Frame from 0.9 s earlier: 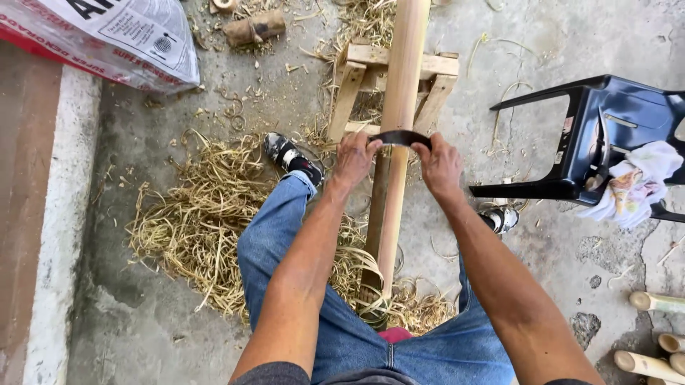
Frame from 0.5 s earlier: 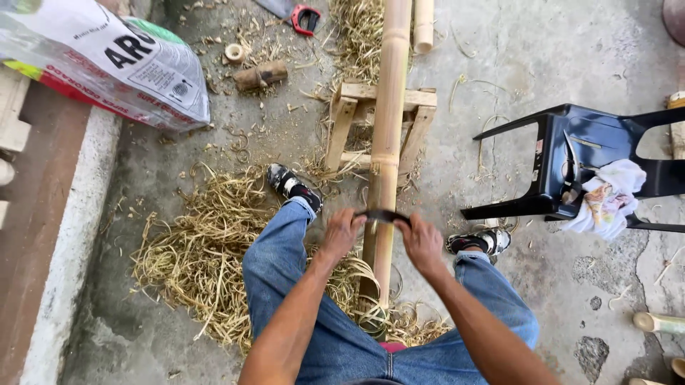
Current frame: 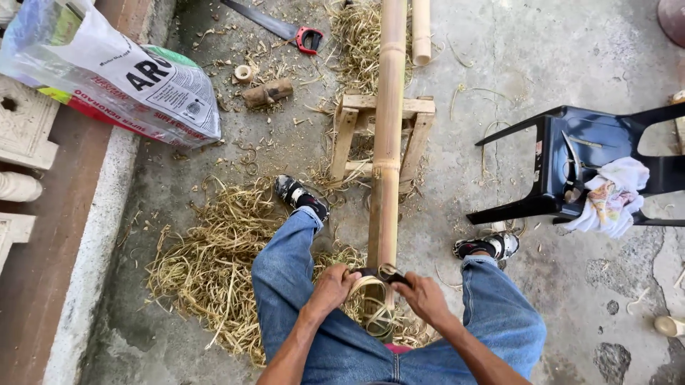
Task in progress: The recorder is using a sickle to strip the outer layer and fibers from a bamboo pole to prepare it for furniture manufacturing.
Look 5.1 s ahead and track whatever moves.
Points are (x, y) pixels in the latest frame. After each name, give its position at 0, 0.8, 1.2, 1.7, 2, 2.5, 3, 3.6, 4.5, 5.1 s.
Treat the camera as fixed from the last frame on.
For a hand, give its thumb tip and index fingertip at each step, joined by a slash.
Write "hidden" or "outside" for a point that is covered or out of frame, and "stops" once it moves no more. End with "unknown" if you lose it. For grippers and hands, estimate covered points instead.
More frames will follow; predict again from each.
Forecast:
curved sickle: (372, 273) (387, 151) (388, 150) (383, 248) (376, 285) (387, 159) (394, 181) (386, 303) (298, 213) (266, 218)
bunch of bamboo shavings: hidden hidden hidden hidden hidden hidden hidden (383, 319) (370, 303) (346, 246)
left hand: (358, 276)/(347, 281) (379, 154)/(368, 156) (379, 155)/(369, 157) (373, 251)/(362, 253) (366, 287)/(355, 283) (378, 163)/(367, 165) (384, 185)/(371, 180) (379, 308)/(369, 305) (286, 249)/(294, 261) (265, 251)/(277, 259)
right hand: (395, 285)/(405, 293) (404, 156)/(411, 161) (403, 155)/(414, 157) (401, 253)/(411, 258) (393, 297)/(404, 305) (406, 161)/(407, 166) (407, 187)/(417, 190) (406, 313)/(416, 317) (368, 301)/(368, 305) (351, 264)/(352, 250)

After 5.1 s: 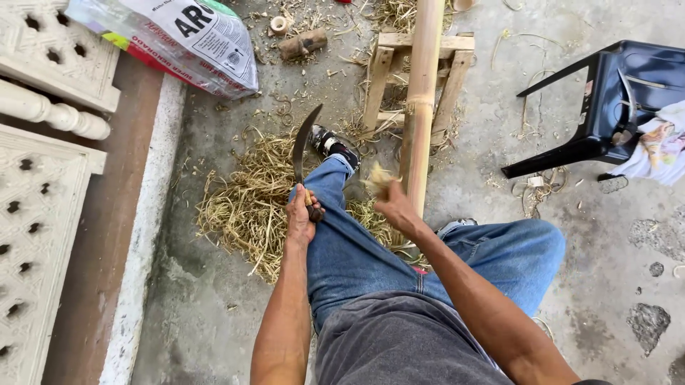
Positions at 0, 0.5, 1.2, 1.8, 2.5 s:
curved sickle: (299, 153) (302, 147) (293, 150) (304, 132) (385, 120)
long bamboo pole: (421, 109) (418, 108) (421, 118) (417, 90) (417, 109)
left hand: (298, 185)/(310, 193) (302, 186)/(316, 193) (292, 183)/(307, 192) (300, 171)/(316, 181) (362, 139)/(354, 148)
right hand: (382, 198)/(383, 185) (395, 212)/(427, 205) (397, 216)/(412, 209) (395, 200)/(426, 193) (402, 203)/(425, 199)

